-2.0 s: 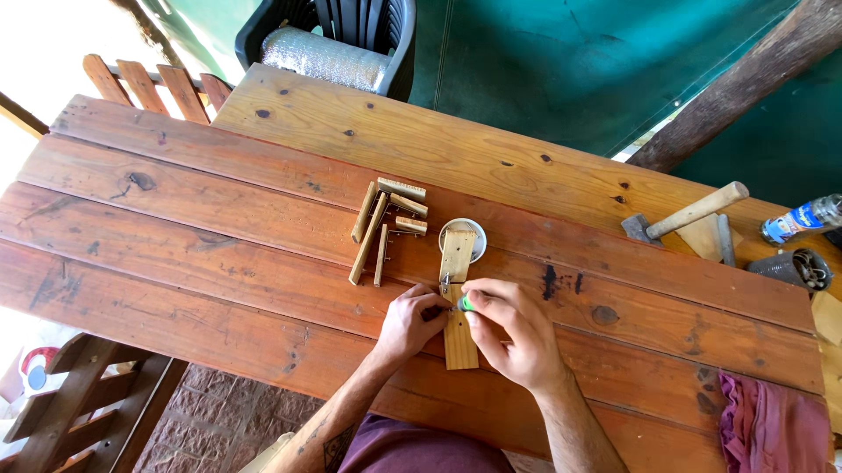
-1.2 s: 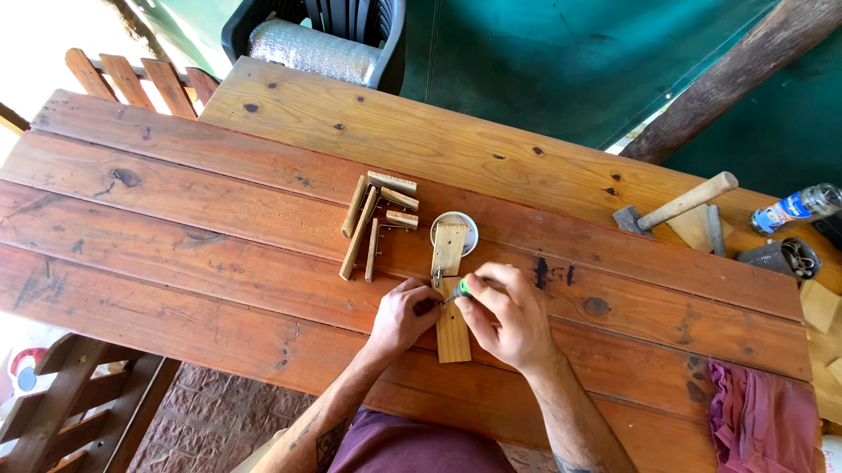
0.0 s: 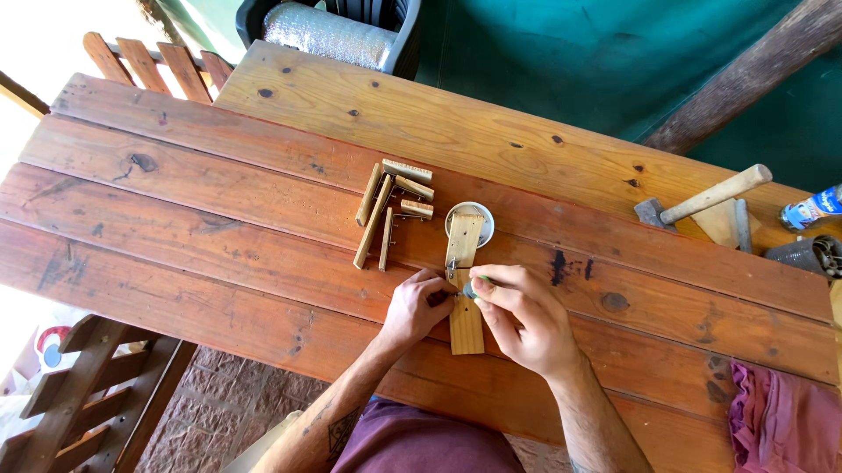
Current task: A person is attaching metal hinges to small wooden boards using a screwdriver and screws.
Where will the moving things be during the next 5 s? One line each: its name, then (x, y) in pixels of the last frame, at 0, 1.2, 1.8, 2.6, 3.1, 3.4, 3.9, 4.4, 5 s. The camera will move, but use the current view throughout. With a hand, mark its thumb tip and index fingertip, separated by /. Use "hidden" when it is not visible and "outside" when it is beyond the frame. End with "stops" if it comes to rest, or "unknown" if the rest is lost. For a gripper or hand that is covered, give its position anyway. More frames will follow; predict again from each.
green and black screwdriver: (470, 289) (468, 294) (475, 291) (480, 297) (497, 294) (587, 292) (594, 314) stops
pair of small wooden boards joined by metal hinge: (463, 277) (463, 278) (464, 278) (464, 278) (468, 280) (469, 280) (471, 277) (481, 283) (475, 302)
left hand: (455, 299)/(455, 291) (453, 303)/(456, 292) (451, 303)/(454, 291) (449, 302)/(457, 296) (445, 303)/(456, 295) (444, 301)/(455, 296) (476, 323)/(458, 279) (463, 338)/(452, 301) (414, 311)/(436, 299)
right hand: (479, 294)/(469, 281) (477, 299)/(465, 282) (486, 296)/(477, 285) (500, 312)/(494, 300) (491, 302)/(511, 297) (613, 294)/(635, 286) (610, 336)/(623, 325) (558, 298)/(568, 274) (504, 300)/(492, 287)

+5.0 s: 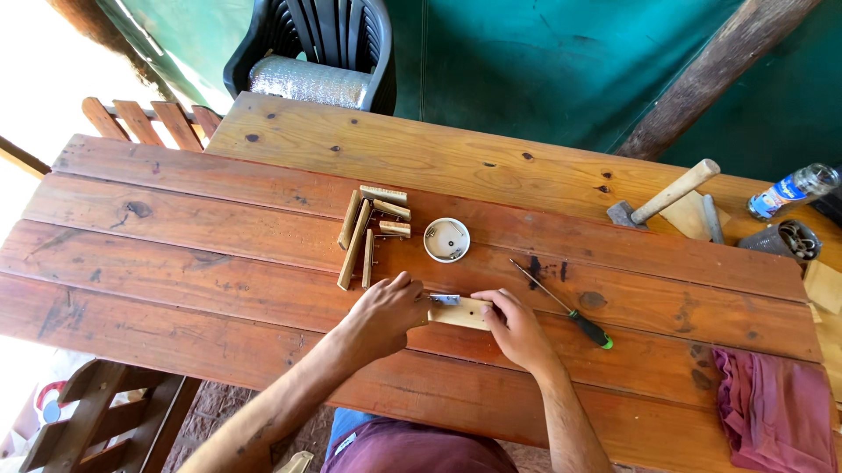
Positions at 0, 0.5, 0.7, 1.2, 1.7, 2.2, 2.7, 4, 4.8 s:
pair of small wooden boards joined by metal hinge: (455, 311) (454, 323) (453, 331) (437, 312) (434, 309) (433, 298) (436, 299) (443, 305) (450, 303)
left hand: (398, 326)/(418, 312) (416, 304)/(426, 303) (427, 309)/(427, 311) (427, 352)/(450, 330) (449, 345)/(446, 315) (446, 346)/(448, 308) (447, 346)/(449, 311) (447, 322)/(449, 311) (457, 324)/(459, 316)
right hand: (482, 306)/(470, 295) (459, 310)/(456, 302) (455, 311)/(452, 312) (456, 307)/(453, 308) (455, 314)/(453, 311) (456, 315)/(453, 314) (460, 312)/(458, 311) (457, 319)/(457, 315) (462, 321)/(469, 323)

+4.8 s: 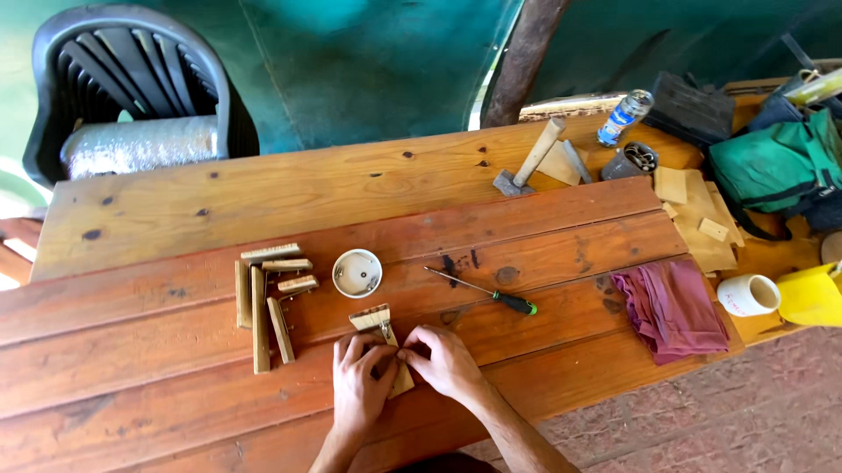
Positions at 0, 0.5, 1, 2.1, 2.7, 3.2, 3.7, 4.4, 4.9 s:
wooden-handled hammer: (530, 162) (530, 162) (527, 158) (440, 335) (424, 343) (425, 346) (425, 347) (421, 343) (513, 283)
left hand: (396, 357)/(395, 349) (399, 357)/(395, 347) (401, 356)/(395, 345) (401, 377)/(384, 357) (405, 385)/(383, 350) (404, 386)/(383, 354) (403, 388)/(385, 349) (402, 382)/(382, 347) (402, 363)/(395, 347)
right hand: (399, 353)/(407, 351) (507, 226)/(508, 219) (526, 120)/(527, 124) (432, 310)/(448, 327) (415, 312)/(434, 335) (413, 322)/(430, 343) (417, 317)/(433, 339) (410, 316)/(436, 333) (523, 237)/(546, 252)

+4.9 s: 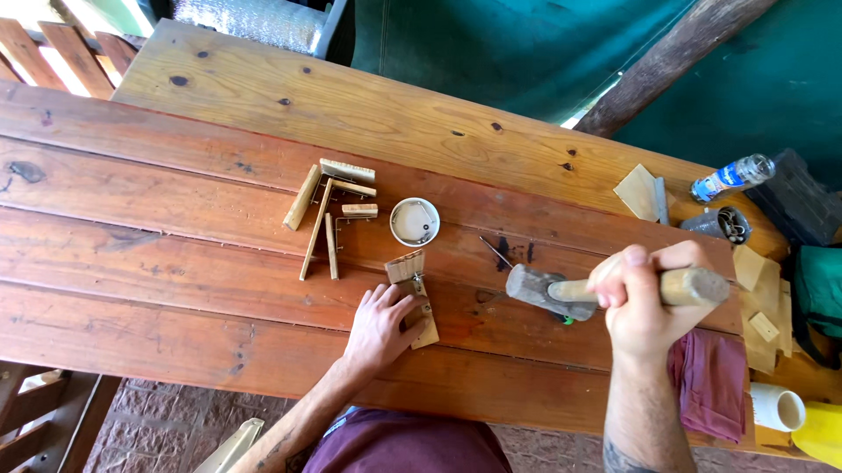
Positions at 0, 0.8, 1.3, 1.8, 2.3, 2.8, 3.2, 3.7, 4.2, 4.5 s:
green and black screwdriver: (518, 271) (518, 271) (518, 271) (518, 271) (556, 302) (472, 311) (458, 315) (461, 314) (447, 312) (455, 320)
wooden-handled hammer: (592, 290) (596, 137) (567, 159) stops
right hand: (632, 250)/(651, 275) (602, 94)/(606, 108) (582, 119)/(586, 124) (557, 238)/(573, 245) (573, 323)/(582, 300) (496, 316)/(500, 285) (482, 319)/(478, 293) (477, 323)/(465, 317) (481, 319)/(498, 330) (485, 342)/(457, 325)

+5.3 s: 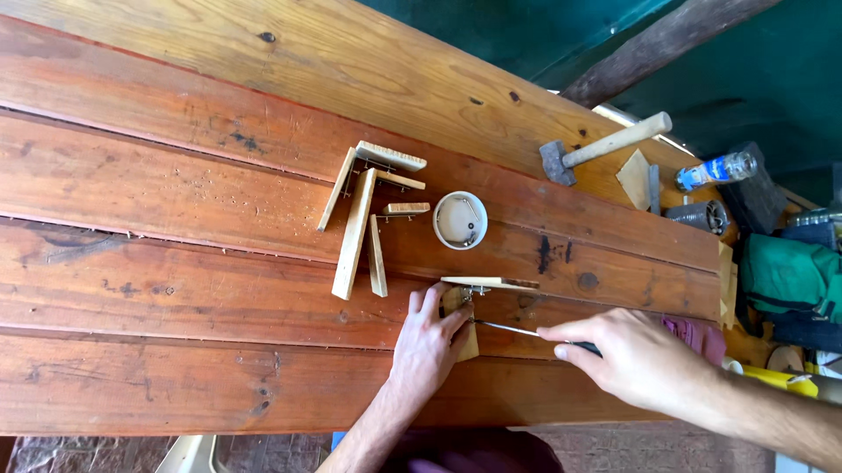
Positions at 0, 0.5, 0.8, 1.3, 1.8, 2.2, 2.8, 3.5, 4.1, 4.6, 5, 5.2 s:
green and black screwdriver: (545, 335) (519, 338) (522, 337) (528, 341) (529, 321) (556, 340) (515, 342) (551, 338) (528, 332) (525, 345) (518, 326) (553, 330)
pair of small wooden boards joined by metal hinge: (470, 301) (469, 303) (468, 306) (471, 316) (472, 321) (469, 319) (472, 323) (473, 335) (469, 323) (472, 326) (476, 332) (478, 333)
left hand: (467, 321)/(471, 307) (468, 321)/(471, 308) (442, 338)/(470, 306) (451, 360)/(465, 305) (464, 357)/(451, 329) (470, 356)/(451, 333) (464, 350)/(451, 337) (455, 349)/(451, 341) (470, 350)/(449, 334) stops
right hand: (556, 351)/(537, 335) (558, 355)/(522, 331) (565, 359)/(515, 339) (577, 360)/(524, 344) (560, 345)/(530, 334) (551, 350)/(535, 335) (562, 373)/(516, 343) (550, 364)/(526, 344) (601, 360)/(537, 339) (588, 376)/(524, 349) (556, 357)/(523, 344) (555, 346)/(536, 334)

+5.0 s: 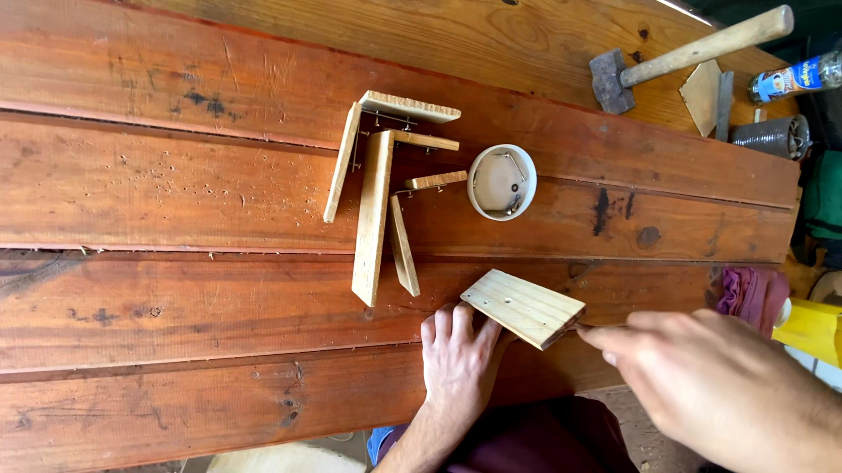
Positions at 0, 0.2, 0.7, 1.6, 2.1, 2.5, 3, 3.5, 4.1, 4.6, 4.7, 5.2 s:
green and black screwdriver: (587, 330) (635, 337) (625, 341) (585, 335) (619, 345) (593, 331) (575, 336) (580, 349) (581, 348) (609, 358) (614, 360) (601, 346)
pair of small wooden boards joined by metal hinge: (521, 310) (524, 312) (514, 303) (508, 313) (504, 307) (507, 302) (511, 313) (502, 325) (502, 327) (511, 327) (513, 327) (506, 329)
left hand: (504, 332)/(494, 319) (508, 330)/(496, 318) (515, 334)/(492, 316) (488, 335)/(485, 328) (505, 333)/(485, 328) (514, 331)/(488, 318) (483, 332)/(489, 321) (474, 341)/(478, 333) (474, 342)/(476, 336) (479, 337)/(485, 331) stops
right hand: (630, 360)/(585, 338) (629, 346)/(600, 323) (664, 368)/(664, 368) (630, 368)/(583, 338) (615, 352)/(591, 335) (653, 373)/(634, 341) (628, 378)/(574, 338) (627, 390)/(582, 342) (646, 398)/(585, 344) (648, 390)/(586, 343) (664, 395)/(585, 338) (646, 382)/(586, 336)

